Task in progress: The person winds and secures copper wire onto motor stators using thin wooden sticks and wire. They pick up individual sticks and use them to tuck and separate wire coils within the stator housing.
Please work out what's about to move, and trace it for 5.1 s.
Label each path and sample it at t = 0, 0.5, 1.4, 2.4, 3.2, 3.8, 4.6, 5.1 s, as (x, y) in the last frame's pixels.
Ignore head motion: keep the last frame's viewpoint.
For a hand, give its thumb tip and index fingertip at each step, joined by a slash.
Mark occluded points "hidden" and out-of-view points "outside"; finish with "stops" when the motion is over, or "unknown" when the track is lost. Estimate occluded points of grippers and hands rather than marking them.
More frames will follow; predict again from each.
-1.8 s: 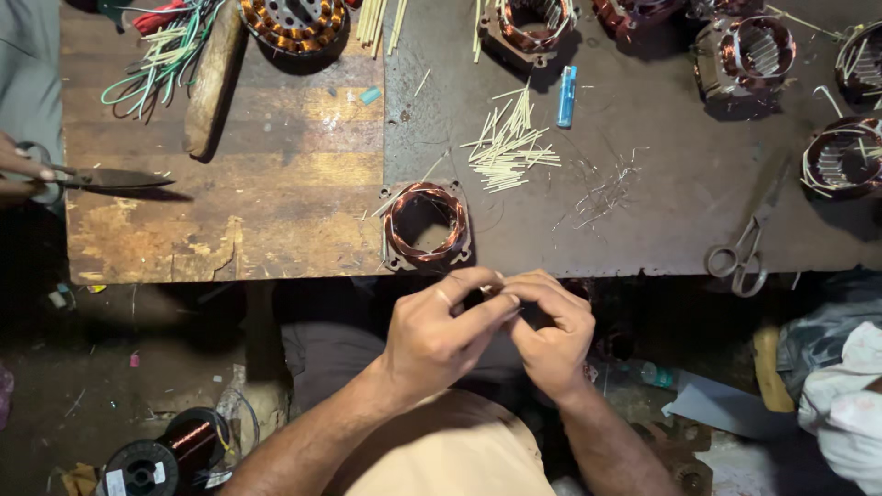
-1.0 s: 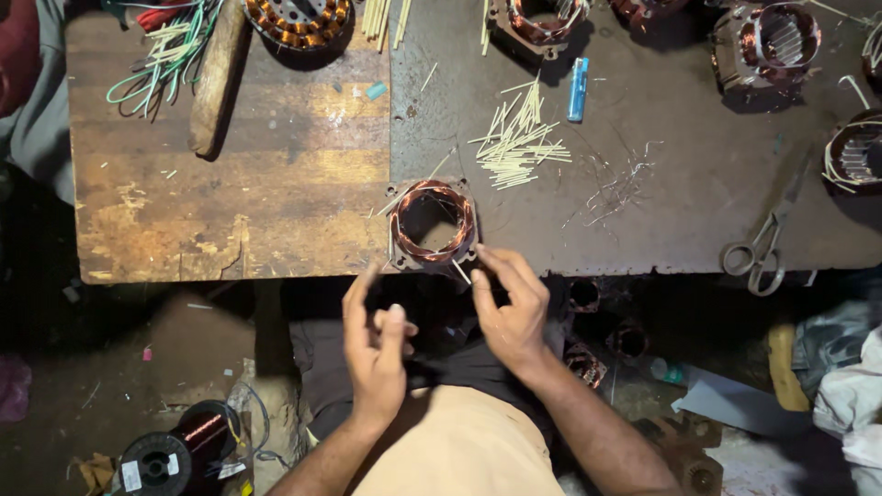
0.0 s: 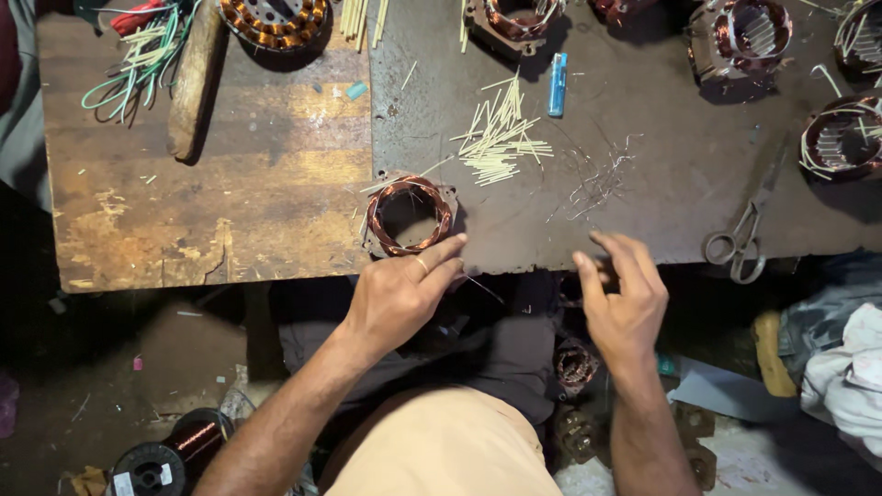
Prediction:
left hand: (449, 277)/(452, 263) (460, 247)/(466, 229) (446, 254)/(471, 229) (445, 258)/(463, 239) (451, 253)/(464, 233) (448, 255)/(472, 213) (459, 251)/(470, 220) (456, 251)/(465, 238)
right hand: (582, 259)/(596, 238) (503, 284)/(510, 276) (486, 264)/(491, 255) (481, 256)/(488, 249) (474, 257)/(481, 250) (478, 255)/(483, 245) (483, 250)/(483, 248) (489, 258)/(493, 239)

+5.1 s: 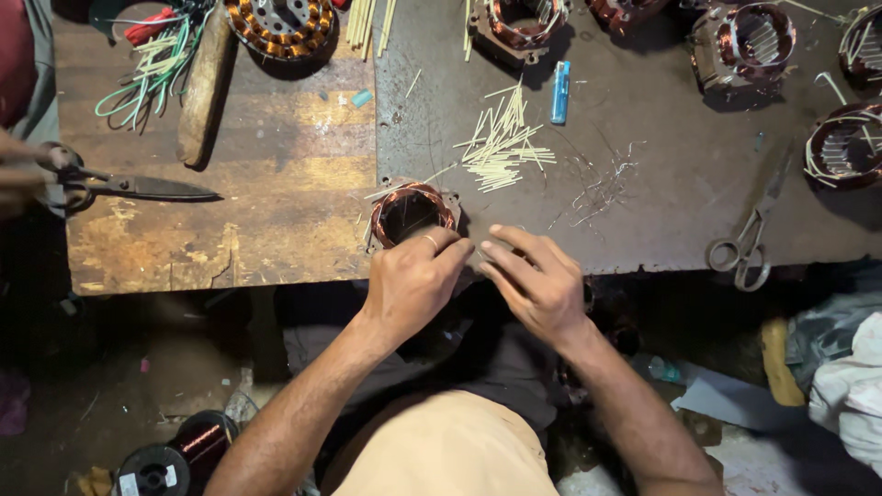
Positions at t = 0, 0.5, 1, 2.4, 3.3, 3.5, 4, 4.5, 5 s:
right hand: (492, 262)/(495, 244) (490, 254)/(494, 245) (490, 253)/(495, 246) (478, 272)/(486, 261) (488, 257)/(495, 250) (482, 271)/(486, 261) (479, 276)/(487, 267) (483, 263)/(491, 254) (510, 251)/(508, 240)

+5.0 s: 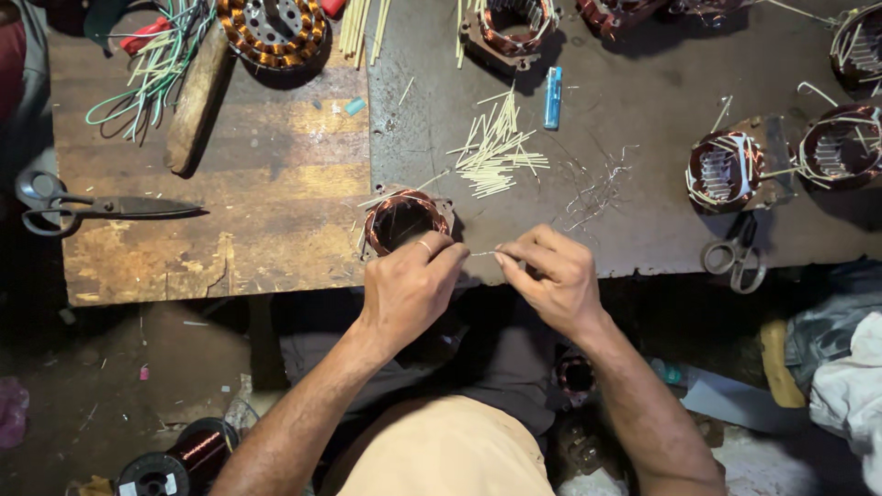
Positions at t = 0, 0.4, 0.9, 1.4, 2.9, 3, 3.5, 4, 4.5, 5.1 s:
thin cream stick: hidden hidden hidden hidden (534, 155) (567, 156) (581, 332) (554, 333) (524, 313) (450, 284)
left hand: (456, 261)/(463, 249) (456, 263)/(463, 253) (456, 261)/(463, 253) (456, 265)/(464, 252) (473, 330)/(478, 310) (476, 316)/(481, 297) (510, 320)/(511, 307) (506, 327)/(506, 312) (489, 313)/(489, 293) (497, 379)/(509, 368)
right hand: (503, 259)/(502, 248) (492, 259)/(496, 250) (482, 275)/(486, 266) (483, 280)/(491, 270) (541, 163)/(550, 159) (566, 168)/(574, 163) (573, 328)/(614, 315) (547, 329)/(578, 311) (523, 311)/(562, 279) (475, 295)/(462, 296)

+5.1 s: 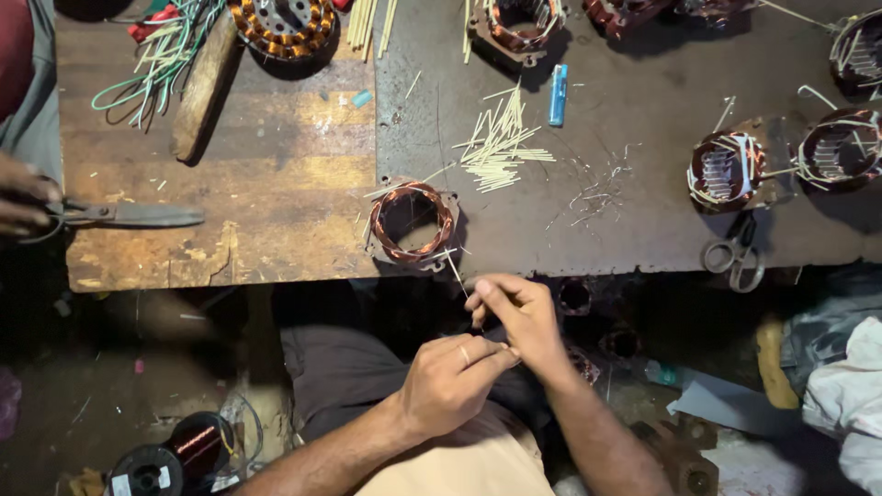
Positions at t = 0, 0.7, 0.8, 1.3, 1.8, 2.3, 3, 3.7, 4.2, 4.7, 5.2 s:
thin cream stick: hidden hidden hidden hidden hidden hidden hidden hidden hidden (529, 158) (574, 156)
left hand: (502, 366)/(514, 354) (454, 296)/(459, 281) (451, 290)/(457, 281) (450, 292)/(454, 281) (427, 311)/(377, 259) (418, 306)/(379, 251) (165, 292)/(196, 277) (407, 311)/(392, 285) (467, 298)/(473, 284) (441, 333)/(440, 319) (473, 290)/(474, 275)
right hand: (480, 285)/(466, 286) (483, 257)/(487, 256) (454, 311)/(454, 303) (512, 257)/(510, 250) (477, 229)/(466, 207) (476, 256)/(473, 225) (473, 265)/(476, 242) (450, 281)/(454, 268) (591, 187)/(594, 185) (541, 165)/(541, 157) (570, 163)/(573, 133)

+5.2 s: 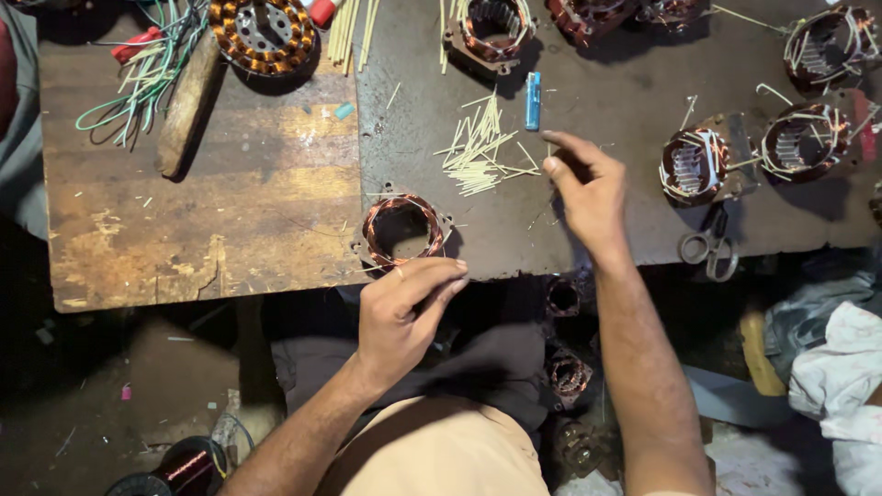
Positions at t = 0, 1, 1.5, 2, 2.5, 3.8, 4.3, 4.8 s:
thin cream stick: (549, 154) (541, 302) (546, 311) (539, 313) (516, 298) (431, 268) hidden hidden
left hand: (456, 285)/(457, 270) (487, 305)/(486, 288) (492, 314)/(495, 298) (497, 315)/(500, 300) (476, 300)/(480, 285) (398, 321)/(372, 278) (397, 280)/(394, 262) (443, 276)/(444, 255)
right hand: (544, 161)/(545, 132) (547, 305)/(582, 296) (555, 316)/(593, 303) (548, 317)/(582, 305) (524, 304)/(551, 284) (465, 212)/(458, 190) (431, 237)/(433, 219) (498, 305)/(497, 298)

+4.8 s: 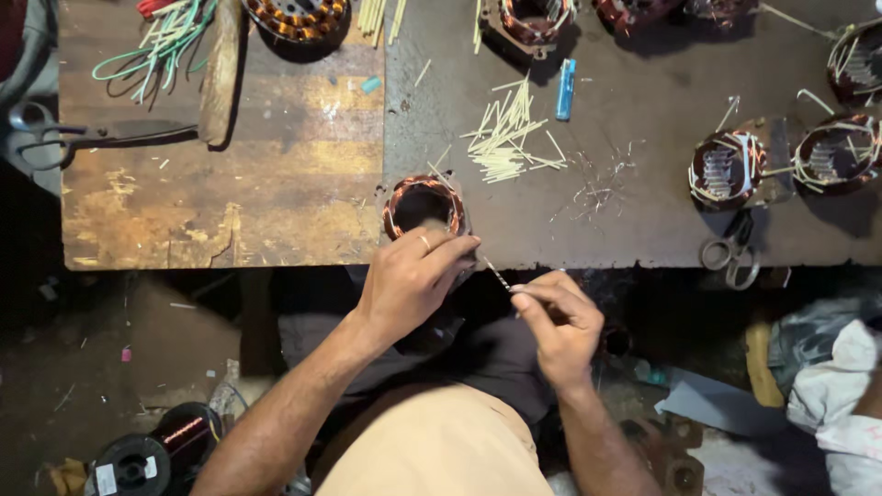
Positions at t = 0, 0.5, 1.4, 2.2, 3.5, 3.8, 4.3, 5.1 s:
right hand: (518, 298)/(518, 290) (517, 346)/(531, 336) (498, 264)/(501, 256) (490, 261)/(496, 251) (486, 266)/(496, 263) (505, 261)/(514, 252) (494, 272)/(498, 260) (493, 281)/(499, 270)

